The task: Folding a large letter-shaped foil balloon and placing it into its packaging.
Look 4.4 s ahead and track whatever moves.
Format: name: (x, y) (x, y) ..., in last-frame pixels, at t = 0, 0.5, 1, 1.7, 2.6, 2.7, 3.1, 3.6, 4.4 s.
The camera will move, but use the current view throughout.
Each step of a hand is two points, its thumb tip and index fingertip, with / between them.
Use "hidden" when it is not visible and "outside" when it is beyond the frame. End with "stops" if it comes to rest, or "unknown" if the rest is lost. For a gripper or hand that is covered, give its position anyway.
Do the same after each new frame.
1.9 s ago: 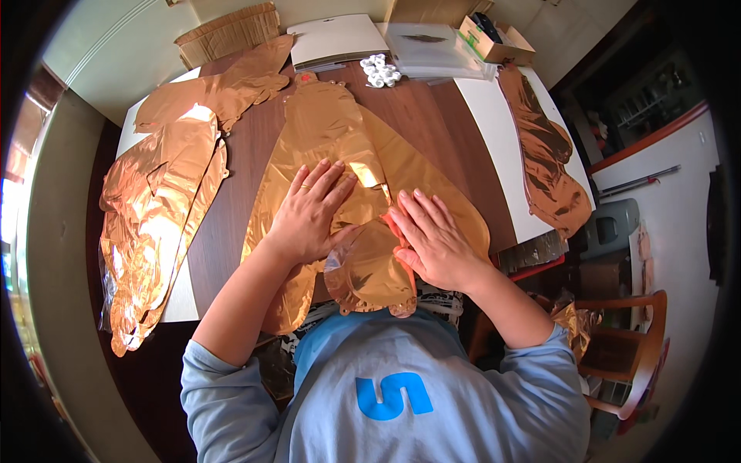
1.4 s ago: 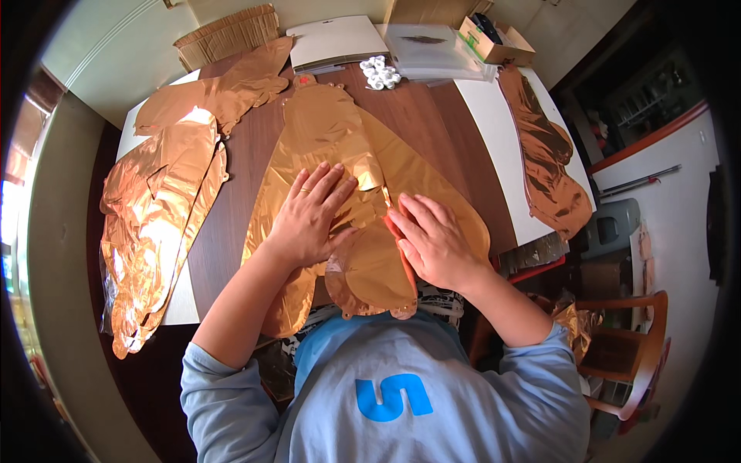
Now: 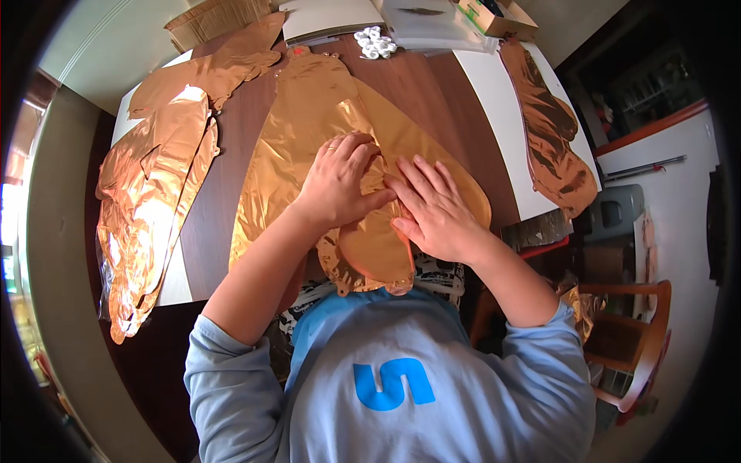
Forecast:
large gold foil letter balloon: (350, 174) (352, 172) (351, 172) (351, 171) (343, 164) (343, 164) (343, 165) (332, 167) (349, 168)
left hand: (390, 192)/(377, 150) (388, 193)/(375, 150) (389, 195)/(376, 150) (388, 194)/(375, 149) (391, 195)/(375, 147) (392, 194)/(376, 146) (368, 194)/(354, 144) (318, 219)/(294, 166) (365, 208)/(348, 151)
right hand: (398, 220)/(392, 178) (405, 252)/(403, 206) (415, 263)/(405, 225) (416, 263)/(410, 246) (392, 186)/(381, 147) (393, 187)/(382, 148) (391, 189)/(382, 145) (390, 186)/(381, 145) (472, 201)/(492, 176)

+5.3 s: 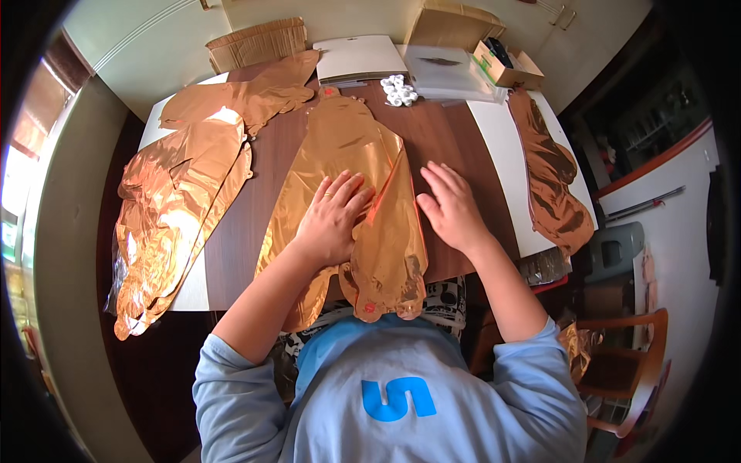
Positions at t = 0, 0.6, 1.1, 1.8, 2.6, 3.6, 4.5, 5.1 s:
left hand: (354, 225)/(369, 187) (352, 227)/(366, 188) (350, 232)/(365, 193) (360, 239)/(363, 189) (345, 242)/(363, 188) (352, 240)/(368, 187) (344, 234)/(340, 201) (343, 230)/(341, 199)
right hand: (417, 197)/(421, 176) (395, 199)/(394, 163) unknown

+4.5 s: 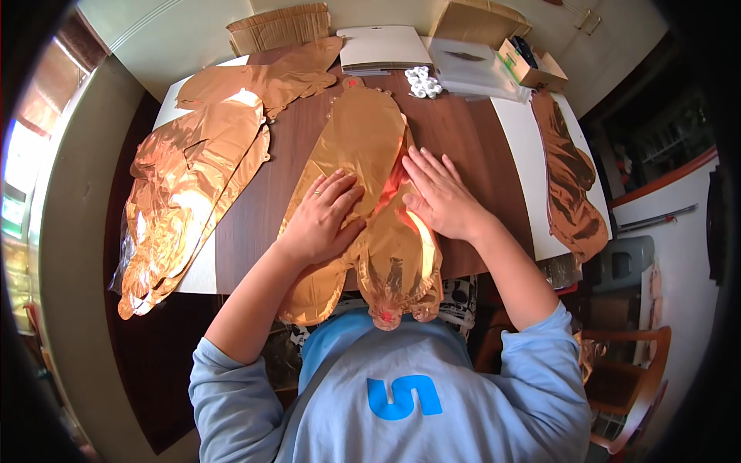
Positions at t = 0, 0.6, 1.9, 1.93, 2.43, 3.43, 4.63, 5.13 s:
left hand: (362, 223)/(360, 189) (361, 219)/(362, 187) (404, 173)/(404, 144) (409, 176)/(409, 147) (402, 169)/(394, 133) (409, 161)/(408, 141) (411, 167)/(413, 150) (409, 162)/(414, 147)

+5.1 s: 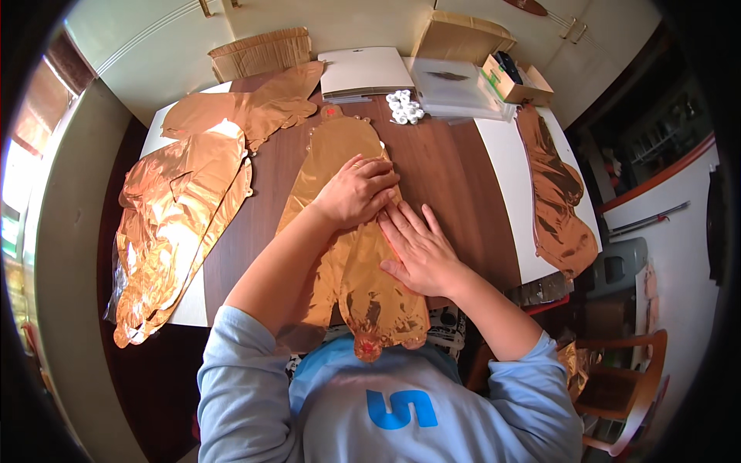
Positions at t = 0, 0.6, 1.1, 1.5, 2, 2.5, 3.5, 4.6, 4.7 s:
large gold foil letter balloon: (353, 229) (358, 228) (345, 232) (336, 245) (368, 232) stops
left hand: (390, 192)/(395, 176) (383, 158)/(384, 142) (268, 317)/(265, 309) (287, 328)/(288, 324) (343, 286)/(344, 259) (352, 272)/(344, 225) (352, 277)/(343, 228) unknown

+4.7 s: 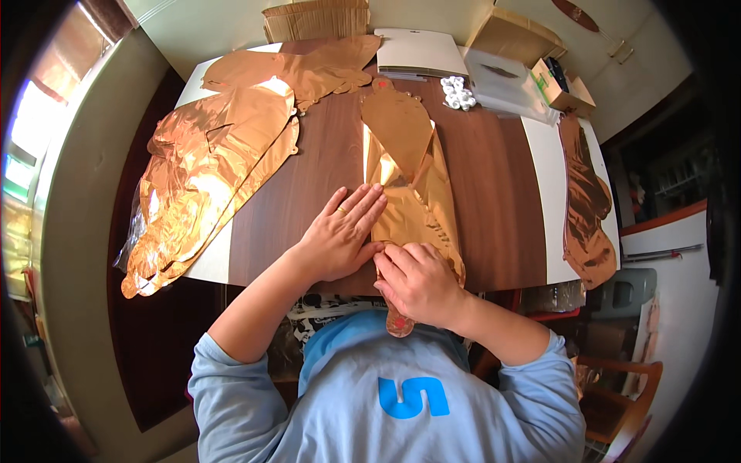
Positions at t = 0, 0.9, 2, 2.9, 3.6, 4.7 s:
large gold foil letter balloon: (411, 201) (404, 200) (407, 197) (406, 187) (407, 194) (412, 245)
FALL printed packaging card: (418, 51) (418, 51) (418, 51) (414, 43) (451, 12) (418, 198)
right hand: (383, 289)/(379, 260) (388, 285)/(385, 253) (444, 111)/(444, 95) (435, 65)/(436, 67) (484, 34)/(492, 40) (444, 290)/(438, 271)

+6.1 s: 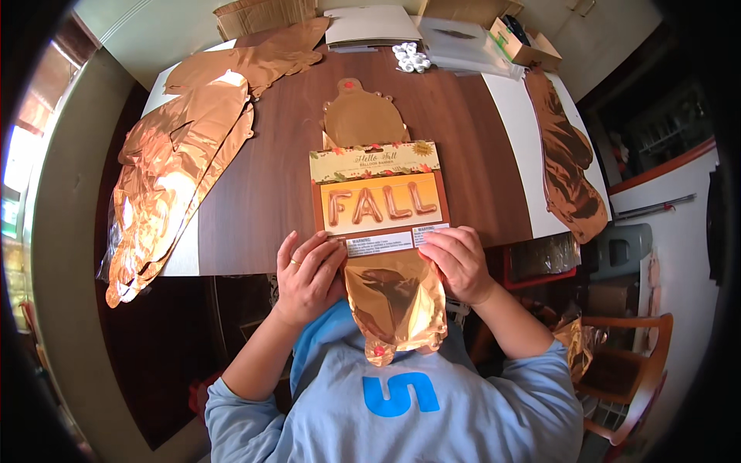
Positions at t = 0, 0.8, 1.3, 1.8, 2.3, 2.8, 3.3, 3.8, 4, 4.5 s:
large gold foil letter balloon: (384, 257) (363, 183) (357, 177) (341, 179) (339, 162) (340, 182) (333, 201) (336, 183) (336, 182) (353, 191)
FALL printed packaging card: (377, 199) (372, 192) (368, 192) (352, 192) (354, 186) (353, 198) (402, 123) (477, 167) (467, 161) (467, 161)
left hand: (338, 264)/(343, 249) (354, 267)/(358, 245) (373, 294)/(381, 235) (416, 260)/(419, 205) (387, 231)/(382, 163) (365, 270)/(381, 235) (354, 272)/(372, 240) (339, 273)/(352, 246) (336, 273)/(348, 246) (347, 279)/(356, 258)
right hand: (426, 257)/(425, 248) (417, 238)/(431, 208) (412, 251)/(415, 236) (380, 294)/(370, 250) (380, 280)/(373, 235) (401, 176)/(414, 178) (472, 126)/(469, 125) (517, 164)/(517, 167) (479, 193)/(486, 181) (413, 278)/(414, 261)

